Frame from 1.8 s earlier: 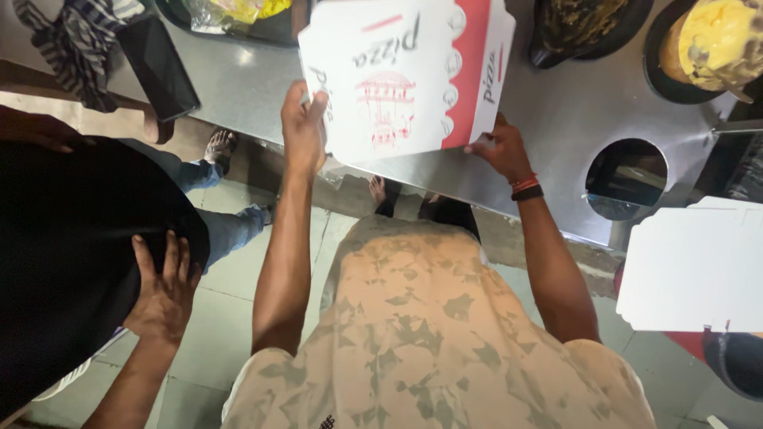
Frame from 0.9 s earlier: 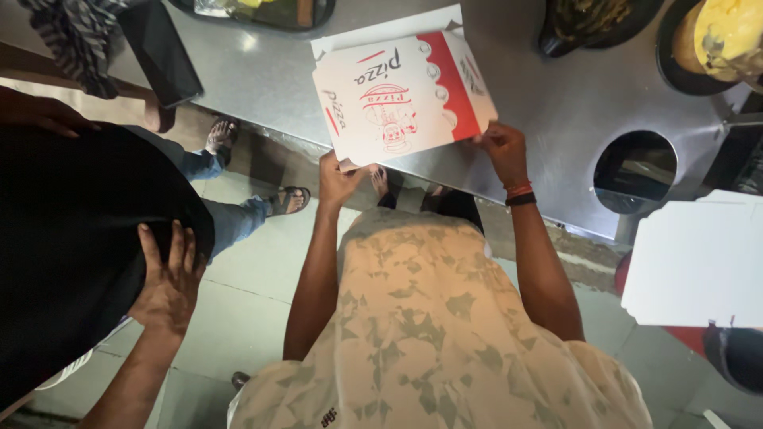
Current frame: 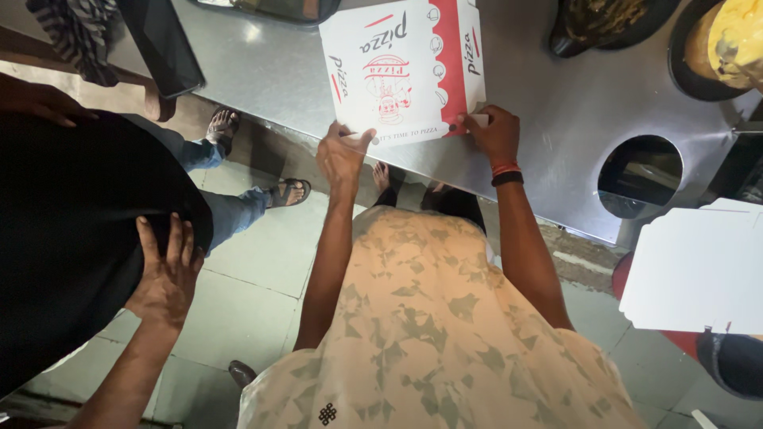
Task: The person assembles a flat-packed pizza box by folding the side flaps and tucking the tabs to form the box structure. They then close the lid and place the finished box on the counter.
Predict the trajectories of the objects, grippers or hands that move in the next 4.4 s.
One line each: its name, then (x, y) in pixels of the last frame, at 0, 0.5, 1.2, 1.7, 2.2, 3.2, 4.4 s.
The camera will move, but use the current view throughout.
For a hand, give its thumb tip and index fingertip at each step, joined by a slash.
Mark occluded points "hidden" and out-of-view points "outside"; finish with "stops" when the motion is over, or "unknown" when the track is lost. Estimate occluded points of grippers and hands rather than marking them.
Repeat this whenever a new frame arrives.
red and white cardboard pizza box: (403, 69) (397, 73) (401, 75) (403, 68) (421, 91) (456, 152) (455, 140)
left hand: (373, 135)/(346, 134) (392, 144)/(343, 121) (362, 145)/(335, 108) (357, 158)/(351, 136) (341, 167)/(351, 156) (393, 49)/(387, 9) (464, 74)/(460, 2)
right hand: (460, 118)/(476, 120) (394, 146)/(418, 86) (453, 131)/(484, 73) (475, 108)/(485, 88) (500, 125)/(504, 111) (528, 143)/(536, 145) (515, 146)/(528, 147)

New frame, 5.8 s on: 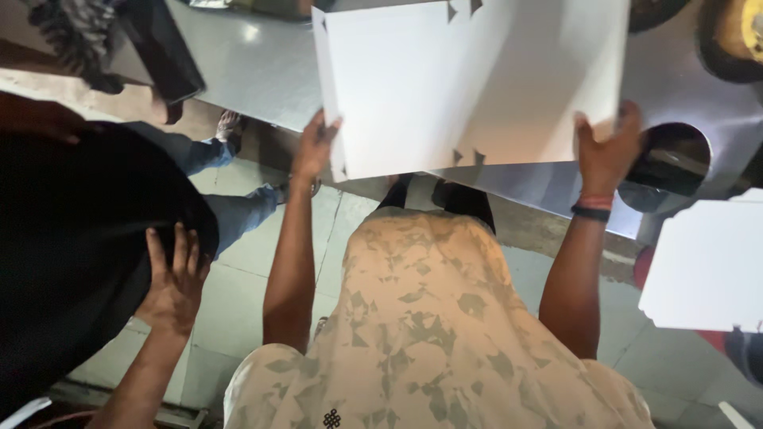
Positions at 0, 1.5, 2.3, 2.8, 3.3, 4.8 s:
red and white cardboard pizza box: (467, 83) (499, 111) (494, 124) (483, 134) (490, 122) (494, 120)
left hand: (341, 119)/(334, 104) (363, 157)/(368, 162) (358, 157)/(362, 147) (349, 146)/(352, 141) (369, 147)/(352, 129) (375, 158)/(381, 151)
right hand: (585, 119)/(617, 107) (379, 140)/(377, 137) (391, 37)/(385, 33) (396, 30)/(396, 14) (409, 172)/(402, 151) (449, 171)/(445, 168)

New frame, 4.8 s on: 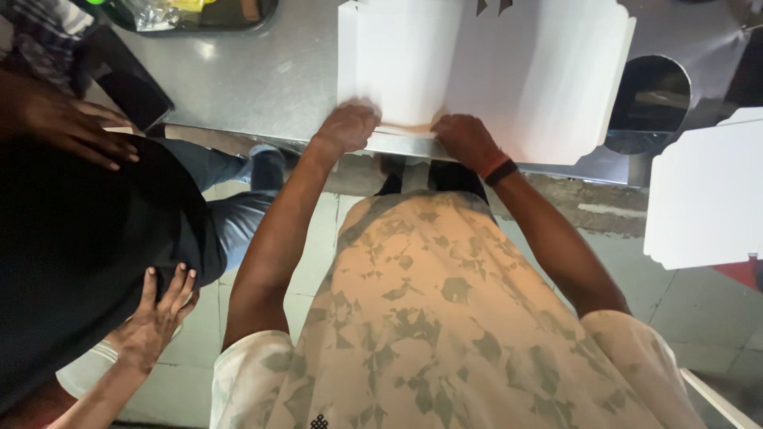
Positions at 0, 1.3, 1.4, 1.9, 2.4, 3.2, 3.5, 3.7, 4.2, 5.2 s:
red and white cardboard pizza box: (479, 74) (479, 78) (480, 81) (483, 79) (471, 89) (467, 107) (472, 99) (475, 90) (473, 87) (470, 97)
left hand: (366, 136)/(371, 128) (371, 137)/(382, 90) (367, 139)/(382, 94) (357, 138)/(371, 112) (409, 11)/outside (389, 42)/(399, 2) (385, 33)/(396, 17) (382, 24)/(396, 9) (386, 41)/(390, 26) (331, 34)/(326, 36)
right hand: (442, 136)/(437, 133) (399, 144)/(402, 95) (414, 146)/(417, 98) (459, 148)/(456, 108) (457, 45)/(467, 7) (440, 52)/(442, 23) (443, 44)/(440, 26) (444, 31)/(443, 27) (437, 49)/(437, 43) (450, 42)/(442, 42)

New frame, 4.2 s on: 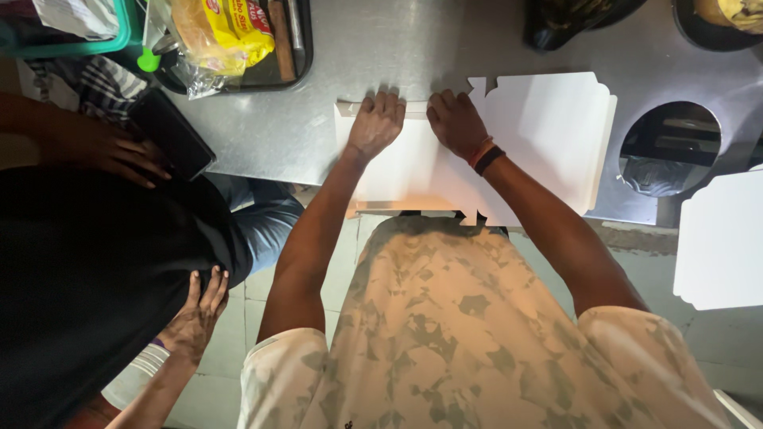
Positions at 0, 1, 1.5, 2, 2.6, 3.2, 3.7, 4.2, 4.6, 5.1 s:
red and white cardboard pizza box: (475, 149) (473, 157) (478, 153) (481, 145) (483, 155) (472, 180) (476, 182) (461, 184) stops
left hand: (391, 113)/(395, 100) (343, 109)/(338, 111) (347, 111)/(339, 93) (388, 133)/(392, 119) (392, 138)/(395, 124) (391, 142)/(391, 126) (389, 164)/(381, 134) (424, 166)/(417, 132) (460, 187)/(454, 138) (461, 188)/(450, 129)
right hand: (437, 118)/(437, 112) (450, 111)/(444, 110) (457, 110)/(445, 109) (443, 118)/(437, 105) (424, 129)/(424, 126) (413, 156)/(406, 131) (431, 154)/(421, 132) (473, 134)/(462, 110) (465, 135)/(461, 122) (469, 146)/(463, 138)

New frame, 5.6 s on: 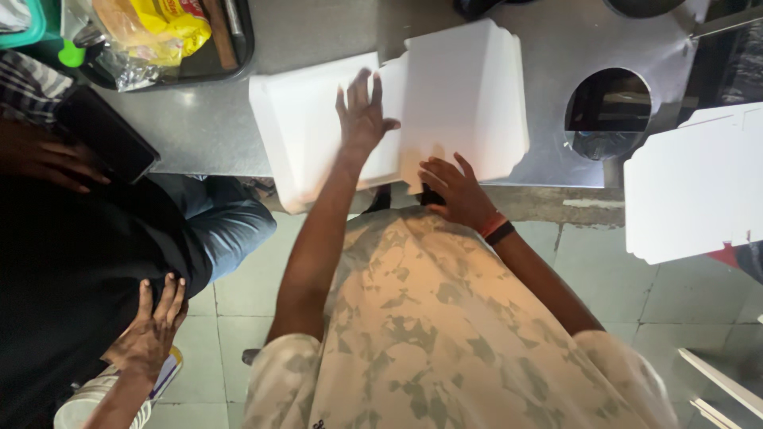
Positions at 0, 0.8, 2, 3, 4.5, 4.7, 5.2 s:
red and white cardboard pizza box: (393, 117) (392, 106) (398, 108) (394, 99) (383, 98) (375, 100) (368, 105)
left hand: (404, 131)/(376, 75) (400, 121)/(376, 65) (408, 164)/(397, 81) (424, 182)/(432, 173) (399, 170)/(424, 142) (392, 170)/(415, 145) (385, 172)/(402, 149)
right hand: (430, 202)/(424, 170) (411, 167)/(416, 160) (506, 107)/(516, 98) (462, 193)/(463, 183) (434, 179)/(438, 148) (445, 190)/(446, 146) (459, 182)/(453, 138)

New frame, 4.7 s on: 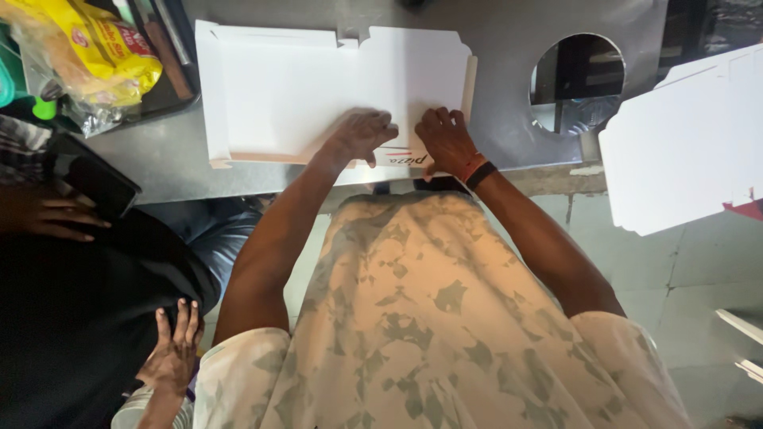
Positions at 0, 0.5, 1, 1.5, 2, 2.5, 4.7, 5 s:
red and white cardboard pizza box: (343, 95) (337, 101) (340, 98) (341, 98) (338, 94) (332, 97) (318, 84) (319, 76)
left hand: (373, 163)/(392, 135) (365, 165)/(378, 141) (383, 149)/(381, 124) (396, 143)/(400, 83) (396, 135)/(387, 79) (389, 132)/(370, 101) (416, 135)/(398, 125) (410, 163)/(396, 150)
right hand: (427, 176)/(421, 131) (441, 166)/(427, 123) (416, 74)/(419, 37) (400, 68)/(398, 57) (395, 86)/(393, 70) (420, 111)/(420, 71) (333, 3)/outside (453, 114)/(453, 113)

